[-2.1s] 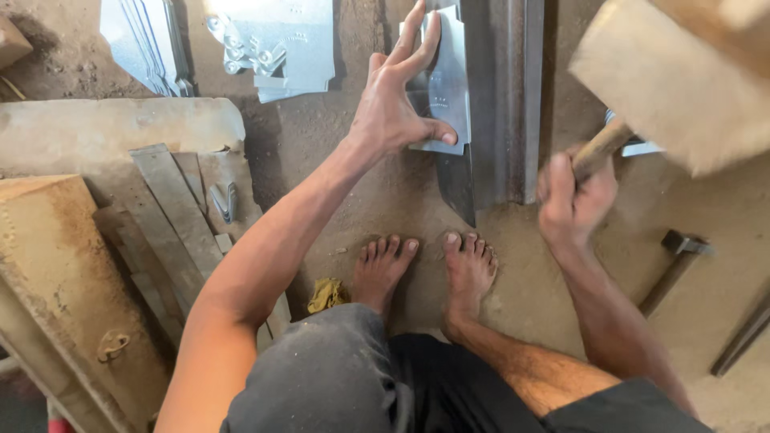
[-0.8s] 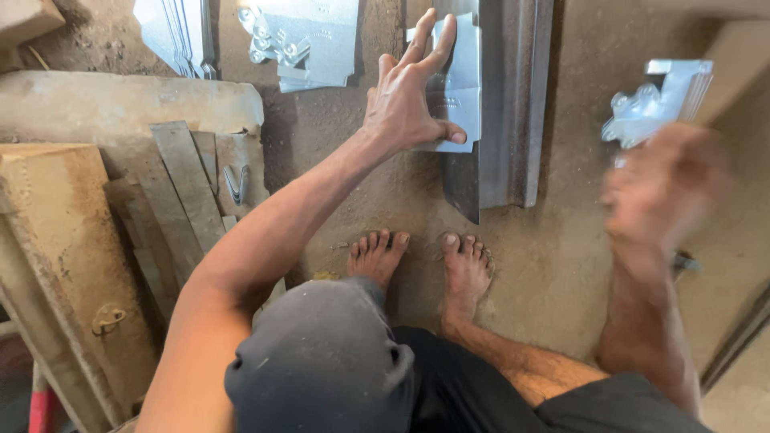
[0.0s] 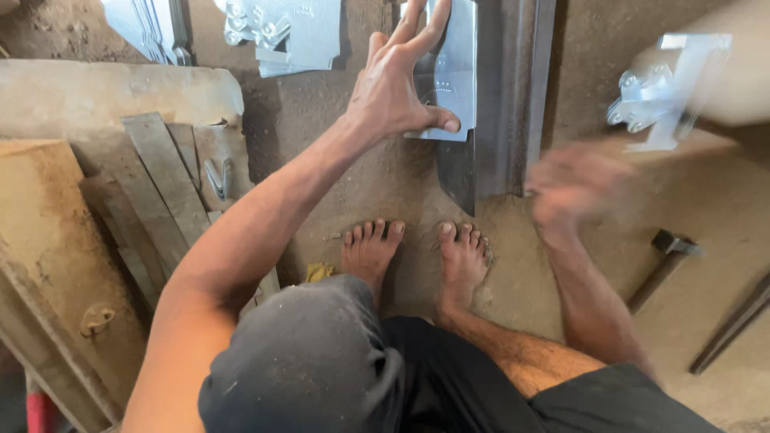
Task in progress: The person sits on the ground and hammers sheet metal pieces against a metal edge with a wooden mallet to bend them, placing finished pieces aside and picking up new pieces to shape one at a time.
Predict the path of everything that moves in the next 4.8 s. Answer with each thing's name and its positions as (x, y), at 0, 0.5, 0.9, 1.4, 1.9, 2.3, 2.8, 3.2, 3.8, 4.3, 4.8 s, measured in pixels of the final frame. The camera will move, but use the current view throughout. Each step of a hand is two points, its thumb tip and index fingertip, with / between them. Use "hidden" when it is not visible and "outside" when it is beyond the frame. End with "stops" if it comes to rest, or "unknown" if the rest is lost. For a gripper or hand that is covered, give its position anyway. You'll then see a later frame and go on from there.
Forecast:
wooden mallet: (722, 78) (743, 127) (636, 31) (749, 132) (619, 96) (654, 72) (570, 60) (673, 23) (574, 88) (574, 80) (689, 79)
notched sheet metal plate: (449, 72) (455, 66) (456, 70) (454, 64) (457, 70) (457, 62) (458, 62) (458, 58) (471, 66) (479, 61) (471, 62)
left hand: (446, 140)/outside (450, 139)/outside (451, 138)/outside (450, 135)/outside (453, 129)/outside (458, 125)/outside (457, 133)/outside (463, 133)/outside (474, 116)/(447, 4) (480, 108)/(458, 2) (470, 115)/(445, 8)
right hand: (590, 161)/(564, 165) (732, 126)/(646, 139) (734, 127)/(654, 137) (708, 165)/(656, 165) (685, 200)/(635, 196) (632, 180)/(588, 183) (635, 139)/(599, 152) (604, 133)/(576, 161) (557, 178)/(539, 174) (563, 170)/(541, 170) (648, 209)/(619, 190)

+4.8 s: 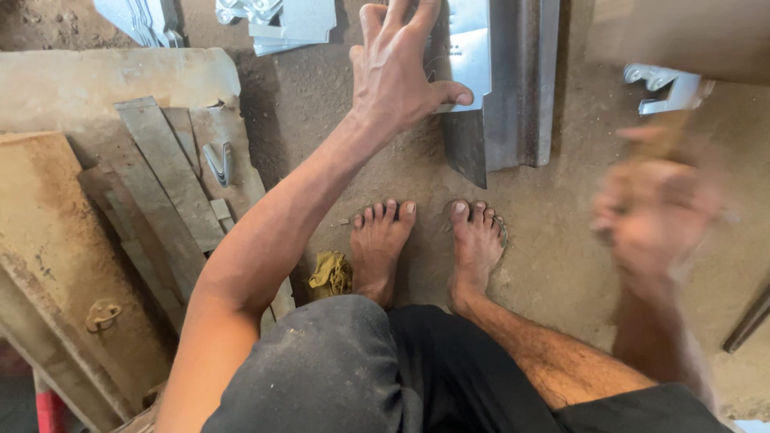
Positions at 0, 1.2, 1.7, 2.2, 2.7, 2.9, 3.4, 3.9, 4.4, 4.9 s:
wooden mallet: (686, 48) outside (764, 56) (754, 189) (742, 21) (732, 245) (626, 58) outside (587, 63) (660, 129)
notched sheet metal plate: (463, 48) (454, 37) (455, 49) (453, 65) (456, 49) (456, 53) (454, 62) (450, 65) (445, 73) hidden
left hand: (465, 103)/outside (456, 124)/outside (455, 122)/outside (454, 129)/outside (479, 121)/outside (477, 118)/outside (479, 128)/outside (478, 128)/outside (466, 118)/outside unknown
right hand: (653, 182)/(621, 167) (590, 111)/(577, 121) (711, 169)/(674, 173) (692, 181)/(652, 176) (640, 142)/(621, 151) outside/(757, 225) (729, 205)/(710, 180) (657, 99)/(635, 99) (645, 147)/(618, 155) (641, 213)/(614, 224)

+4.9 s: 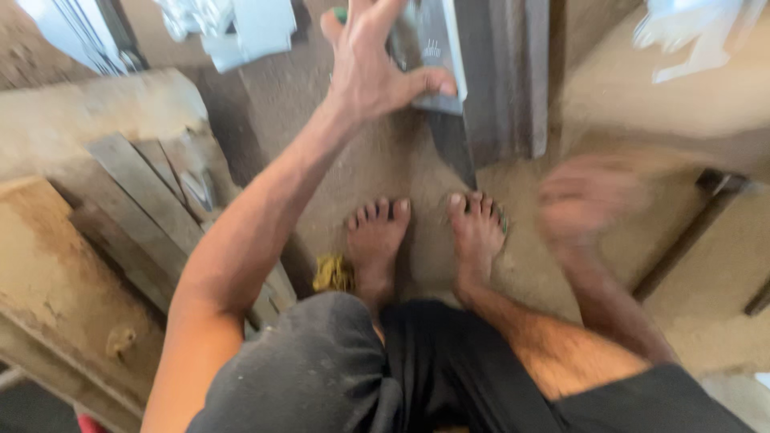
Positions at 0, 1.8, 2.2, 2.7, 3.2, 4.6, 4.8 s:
wooden mallet: (680, 90) (570, 198) stops
notched sheet metal plate: (235, 22) outside outside outside (364, 9) (408, 56) (404, 58)
right hand: (654, 188)/(625, 198) (620, 91)/(613, 88) (594, 126)/(603, 118) (585, 136)/(592, 130) (556, 129)/(566, 128) (462, 86)/(469, 79) (457, 83)/(467, 77)

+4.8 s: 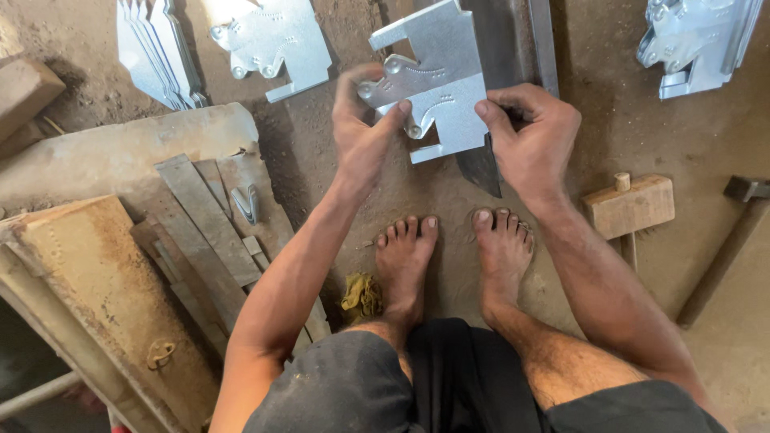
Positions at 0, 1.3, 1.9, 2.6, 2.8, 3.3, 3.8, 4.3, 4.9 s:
wooden mallet: (630, 209) (673, 164) (695, 259) (693, 63) (747, 221) (769, 49) outside (702, 201) outside
notched sheet metal plate: (431, 82) (449, 92) (450, 89) (447, 81) (448, 86) (446, 80) (450, 82) (452, 77) (455, 77)
left hand: (409, 102)/(379, 68) (470, 131)/(448, 40) (470, 131)/(450, 39) (465, 138)/(448, 41) (467, 133)/(449, 38) (470, 137)/(446, 31) (464, 145)/(439, 19) (470, 138)/(442, 12) (470, 139)/(445, 7)
right hand: (478, 104)/(487, 98) (626, 245)/(624, 245) outside/(726, 258) (626, 204)/(618, 208) (695, 233)/(643, 233) (696, 165)/(659, 178) (596, 124)/(569, 132) outside/(764, 188) (768, 161)/(711, 149)

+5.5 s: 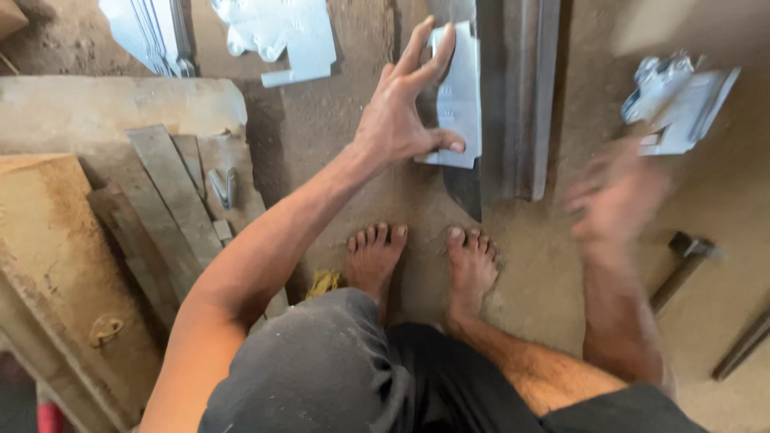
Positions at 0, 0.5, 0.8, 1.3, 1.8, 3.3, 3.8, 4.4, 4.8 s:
wooden mallet: (698, 30) (552, 66) (547, 106) (539, 74) (534, 123) (654, 234) (609, 97) (547, 135) (698, 309)
notched sheet metal plate: (452, 96) (452, 98) (451, 102) (447, 100) (448, 103) (452, 113) (453, 94) (459, 118) (463, 113)
left hand: (460, 159)/(457, 30) (455, 162)/(446, 32) (453, 161)/(441, 38) (454, 162)/(442, 36) (461, 152)/(438, 40) (472, 152)/(440, 50) (469, 149)/(440, 36) (463, 152)/(433, 72) (466, 149)/(439, 59)
right hand: (663, 174)/(610, 173) (583, 167)/(554, 173) (579, 187)/(554, 196) (529, 159)/(526, 181) (588, 209)/(570, 220) (657, 215)/(617, 225) (560, 200)/(559, 214) (541, 221)/(530, 212) (626, 254)/(611, 257)

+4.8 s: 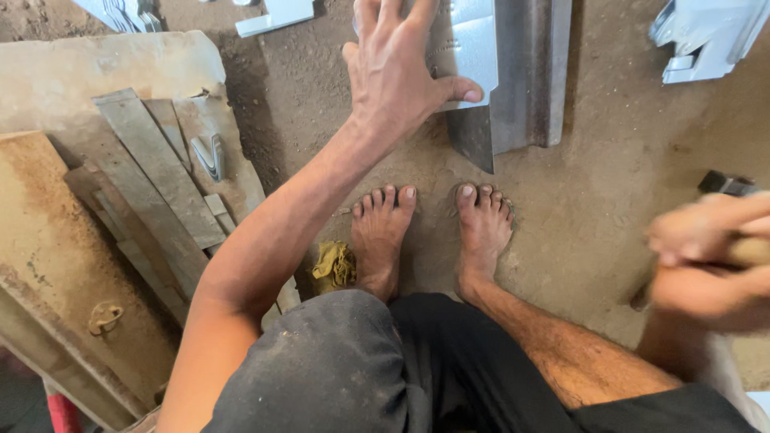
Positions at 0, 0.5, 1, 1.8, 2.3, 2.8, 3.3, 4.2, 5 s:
wooden mallet: (746, 250) outside outside outside outside outside outside (742, 191) (626, 211)
notched sheet metal plate: (467, 51) (458, 19) (464, 17) (467, 22) (460, 18) (461, 36) (460, 18) (460, 37) (486, 78)
left hand: (473, 95)/outside (470, 107)/outside (473, 110)/outside (472, 106)/outside (485, 94)/outside (481, 96)/outside (490, 98)/outside (477, 102)/outside (450, 97)/(461, 91)
right hand: (660, 197)/(641, 202) (576, 103)/(556, 128) (679, 89)/(655, 106) (669, 141)/(632, 152) (612, 114)/(612, 125) outside/(727, 190) (756, 107)/(715, 101) (716, 173)/(697, 161) (611, 220)/(648, 214)

